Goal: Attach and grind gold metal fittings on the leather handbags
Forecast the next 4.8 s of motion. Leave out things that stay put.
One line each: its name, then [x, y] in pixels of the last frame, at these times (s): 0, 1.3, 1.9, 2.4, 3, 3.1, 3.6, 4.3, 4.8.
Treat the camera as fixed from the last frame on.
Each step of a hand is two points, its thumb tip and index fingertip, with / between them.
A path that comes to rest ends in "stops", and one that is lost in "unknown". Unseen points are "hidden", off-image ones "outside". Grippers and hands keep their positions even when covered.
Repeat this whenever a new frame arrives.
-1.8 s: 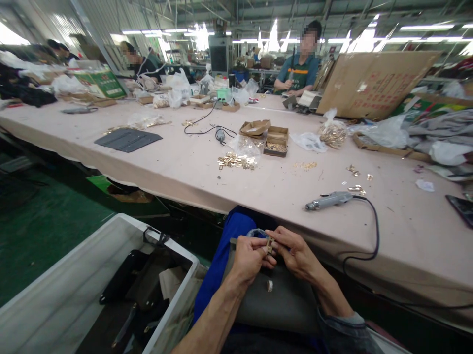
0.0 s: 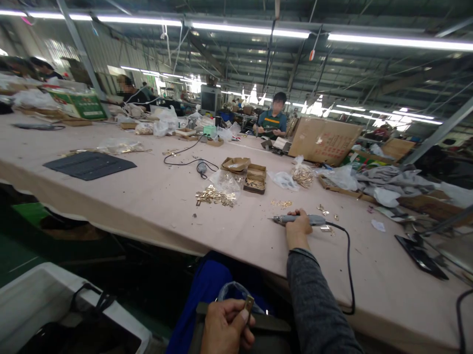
grey corded electric rotary tool: [300, 220] [298, 219] [299, 220] [299, 220] [311, 242] [312, 262] [305, 278] [303, 279] [304, 282]
right hand: [303, 209]/[303, 214] [301, 207]/[301, 214] [302, 208]/[303, 215] [302, 208]/[303, 215] [307, 229]/[311, 233] [305, 240]/[311, 245] [294, 255]/[301, 262] stops

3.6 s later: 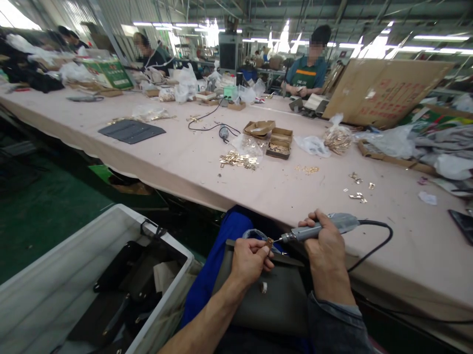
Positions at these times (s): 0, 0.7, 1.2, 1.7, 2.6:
grey corded electric rotary tool: [322, 228] [320, 229] [322, 229] [324, 233] [295, 226]
right hand: [314, 210]/[321, 216] [313, 211]/[319, 218] [314, 209]/[320, 218] [308, 211]/[315, 217] [270, 217]/[277, 216]

